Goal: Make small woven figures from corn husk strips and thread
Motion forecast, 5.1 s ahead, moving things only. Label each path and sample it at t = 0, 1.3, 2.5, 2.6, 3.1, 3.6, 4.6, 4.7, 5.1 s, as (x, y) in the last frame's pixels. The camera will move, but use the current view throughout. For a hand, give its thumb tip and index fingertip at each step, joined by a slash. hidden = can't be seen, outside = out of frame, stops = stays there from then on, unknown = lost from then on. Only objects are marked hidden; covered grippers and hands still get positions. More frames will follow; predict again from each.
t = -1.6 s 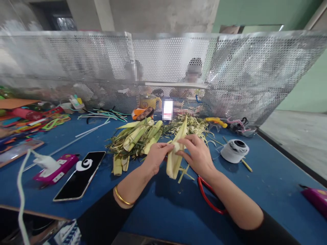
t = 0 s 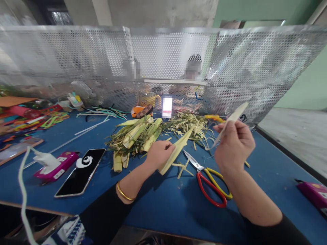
large yellow-green corn husk: (176, 151) (139, 142) stops
thin whitish corn husk strip: (230, 122) (192, 138) (196, 140) (196, 141) (198, 142) (189, 144) (196, 159) (193, 157) (190, 157)
left hand: (173, 146)/(172, 154) (181, 136)/(181, 142) (196, 143)/(192, 146) (194, 144)/(189, 147) (187, 149)/(184, 150) (194, 144)/(187, 148) (198, 137)/(199, 138) (198, 137)/(199, 139) (205, 140)/(203, 145)
right hand: (227, 123)/(224, 125) (207, 138)/(206, 141) (202, 139)/(201, 141) (204, 138)/(203, 140) (214, 134)/(213, 136) (194, 145)/(190, 143) (199, 141)/(201, 148) (200, 139)/(201, 143) (205, 138)/(205, 142)

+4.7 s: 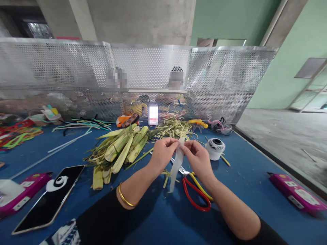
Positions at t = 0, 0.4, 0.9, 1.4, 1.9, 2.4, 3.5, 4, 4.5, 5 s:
thin whitish corn husk strip: (177, 163) (174, 164) (175, 159) (163, 144) (163, 141) (166, 138) (172, 148) (172, 159) (164, 145) (163, 145)
scissors with red and yellow handles: (191, 182) (191, 182) (191, 182) (191, 182) (196, 172) (194, 159) (193, 171) (193, 178) stops
left hand: (180, 143)/(182, 145) (185, 146)/(186, 151) (185, 148)/(182, 156) (169, 142)/(168, 147) (165, 140)/(165, 144) (168, 138)/(169, 142) (175, 148)/(172, 147) (168, 153)/(169, 148) (177, 152)/(176, 157) (173, 152)/(172, 155)
right hand: (181, 146)/(183, 149) (186, 144)/(187, 148) (184, 145)/(183, 149) (194, 180)/(194, 177) (198, 179)/(190, 165) (185, 162)/(184, 156) (187, 163)/(190, 162) (176, 162)/(179, 162) (173, 155)/(177, 155) (180, 157)/(175, 151)

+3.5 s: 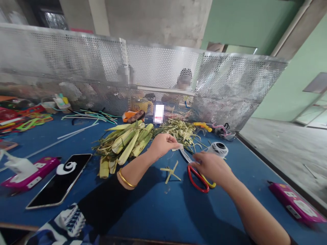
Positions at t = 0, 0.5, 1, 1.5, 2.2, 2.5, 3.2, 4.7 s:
thin whitish corn husk strip: (177, 146) (176, 157) (170, 143) (169, 143) (175, 143) (178, 142) stops
left hand: (180, 147)/(176, 145) (172, 151)/(173, 146) (182, 151)/(180, 155) (178, 150)/(176, 153) (180, 152)/(176, 153) (181, 153)/(178, 154) (184, 155)/(180, 155) (182, 154)/(181, 156)
right hand: (189, 163)/(192, 162) (180, 160)/(182, 160) (178, 153)/(181, 154) (185, 156)/(180, 149) (181, 157)/(177, 158) (181, 156)/(178, 158) (181, 155)/(184, 158) (183, 153)/(183, 158)

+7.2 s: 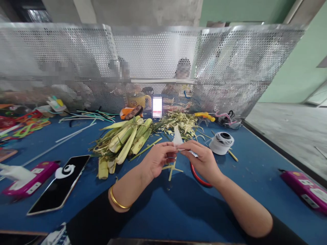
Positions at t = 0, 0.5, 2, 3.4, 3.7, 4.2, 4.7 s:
left hand: (179, 150)/(177, 149) (183, 149)/(180, 149) (182, 146)/(181, 152) (183, 147)/(180, 150) (183, 149)/(184, 151) (182, 147)/(181, 151) (183, 148)/(184, 152)
right hand: (183, 151)/(177, 150) (184, 148)/(182, 151) (185, 147)/(182, 147) (185, 148)/(183, 152) (185, 147)/(185, 150) stops

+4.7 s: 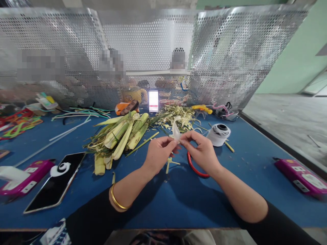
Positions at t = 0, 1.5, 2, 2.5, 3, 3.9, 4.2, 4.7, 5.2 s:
thin whitish corn husk strip: (176, 133) (177, 133) (176, 134) (178, 136) (174, 136) (175, 138) (176, 139) (179, 141) (179, 143)
right hand: (181, 140)/(181, 142) (181, 141)/(181, 144) (180, 141)/(178, 145) (181, 141)/(182, 144) (179, 142)/(177, 144) (179, 142)/(178, 144) (179, 141)/(180, 145) (178, 142)/(178, 142) (174, 143)/(176, 147)

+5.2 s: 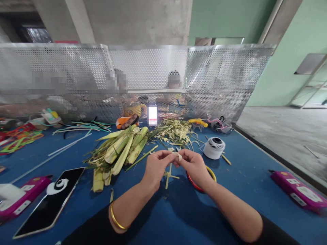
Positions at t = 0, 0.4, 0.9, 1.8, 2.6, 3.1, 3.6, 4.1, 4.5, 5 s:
thin whitish corn husk strip: (177, 157) (169, 150) (167, 149) (170, 153) (169, 152) (161, 144) (164, 146) (164, 146) (165, 147) (168, 148)
scissors with red and yellow handles: (195, 177) (195, 169) (197, 166) (193, 172) (197, 170) (187, 165) (186, 167) (188, 167) (191, 179) (192, 180)
left hand: (177, 154)/(175, 156) (167, 148)/(165, 150) (165, 147)/(165, 149) (171, 152)/(170, 153) (168, 150)/(167, 151) (158, 145)/(156, 145) (162, 147)/(161, 147) (162, 146)/(162, 146) (163, 147)/(162, 146) (166, 147)/(165, 148)
right hand: (172, 156)/(175, 161) (199, 175)/(197, 170) (198, 174)/(191, 160) (185, 178)/(185, 165) (187, 171)/(187, 162) (179, 167)/(179, 157) (179, 169)/(177, 158) (182, 166)/(184, 160) (191, 175)/(194, 177) (202, 153)/(198, 154)

